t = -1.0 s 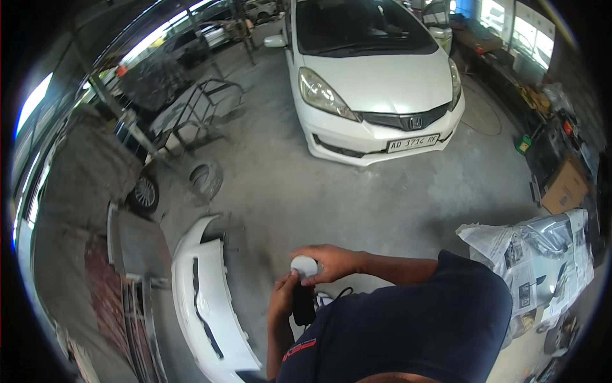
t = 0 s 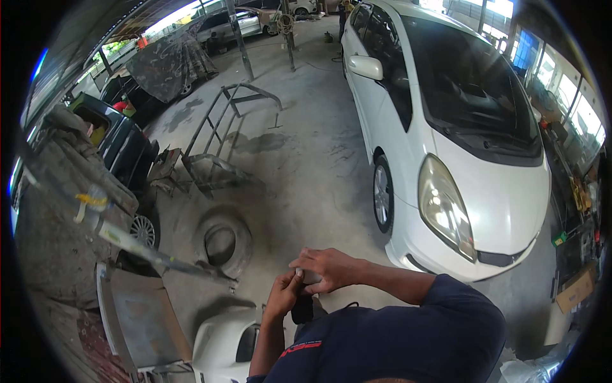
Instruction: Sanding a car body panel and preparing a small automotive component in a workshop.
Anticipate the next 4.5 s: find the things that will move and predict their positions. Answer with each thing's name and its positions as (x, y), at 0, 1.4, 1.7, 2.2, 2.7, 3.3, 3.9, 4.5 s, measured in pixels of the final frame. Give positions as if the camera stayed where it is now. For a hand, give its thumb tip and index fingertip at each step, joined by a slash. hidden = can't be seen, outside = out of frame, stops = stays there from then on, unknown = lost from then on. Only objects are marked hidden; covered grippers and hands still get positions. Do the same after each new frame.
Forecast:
small round white-lidded container: (310, 276) (304, 51) (326, 52) (320, 29) (332, 26) (343, 24) (354, 30) (358, 33)
black phone-like device: (302, 306) (277, 56) (291, 44) (293, 38) (305, 26) (312, 26) (319, 18) (324, 21)
left hand: (300, 269)/(308, 281) (277, 52)/(281, 57) (293, 41)/(295, 45) (293, 35)/(295, 38) (307, 24)/(307, 27) (312, 24)/(313, 26) (320, 17)/(321, 18) (324, 20)/(325, 21)
right hand: (310, 287)/(297, 265) (304, 49)/(304, 50) (328, 50)/(329, 50) (321, 28)/(321, 29) (332, 25)/(333, 26) (344, 23)/(343, 24) (354, 30)/(354, 31) (358, 34)/(357, 34)

